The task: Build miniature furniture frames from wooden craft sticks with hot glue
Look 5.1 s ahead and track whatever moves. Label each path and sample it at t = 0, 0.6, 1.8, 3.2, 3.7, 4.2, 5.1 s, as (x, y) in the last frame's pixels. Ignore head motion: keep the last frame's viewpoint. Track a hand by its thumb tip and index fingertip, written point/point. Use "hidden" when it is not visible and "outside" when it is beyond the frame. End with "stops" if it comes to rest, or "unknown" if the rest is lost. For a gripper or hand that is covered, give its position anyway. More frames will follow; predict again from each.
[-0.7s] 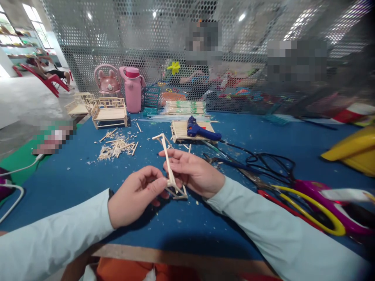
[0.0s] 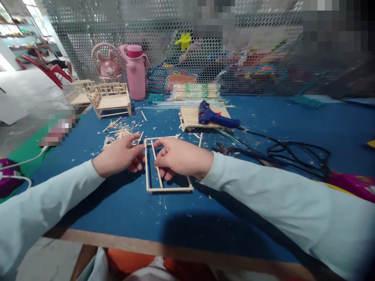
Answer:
rectangular wooden stick frame: (168, 165) (168, 164) (169, 165) (167, 160) (163, 159) (179, 146) (184, 161)
single wooden craft stick: (156, 164) (168, 153) (156, 164) (158, 162) (156, 160) (178, 145) (180, 152)
left hand: (146, 145)/(146, 138) (151, 157)/(146, 142) (158, 162)/(155, 159) (161, 173)/(160, 174) (163, 162)/(155, 163) (183, 149)/(170, 161) (185, 137)/(177, 146)
right hand: (155, 164)/(146, 152) (163, 155)/(158, 140) (150, 168)/(150, 160) (157, 164)/(155, 154) (153, 162)/(153, 153) (175, 151)/(176, 137) (174, 161)/(175, 141)

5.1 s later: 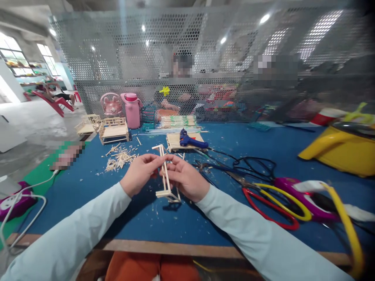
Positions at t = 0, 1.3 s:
rectangular wooden stick frame: (167, 173) (165, 162)
right hand: (161, 174)/(161, 160) (164, 165)/(164, 163)

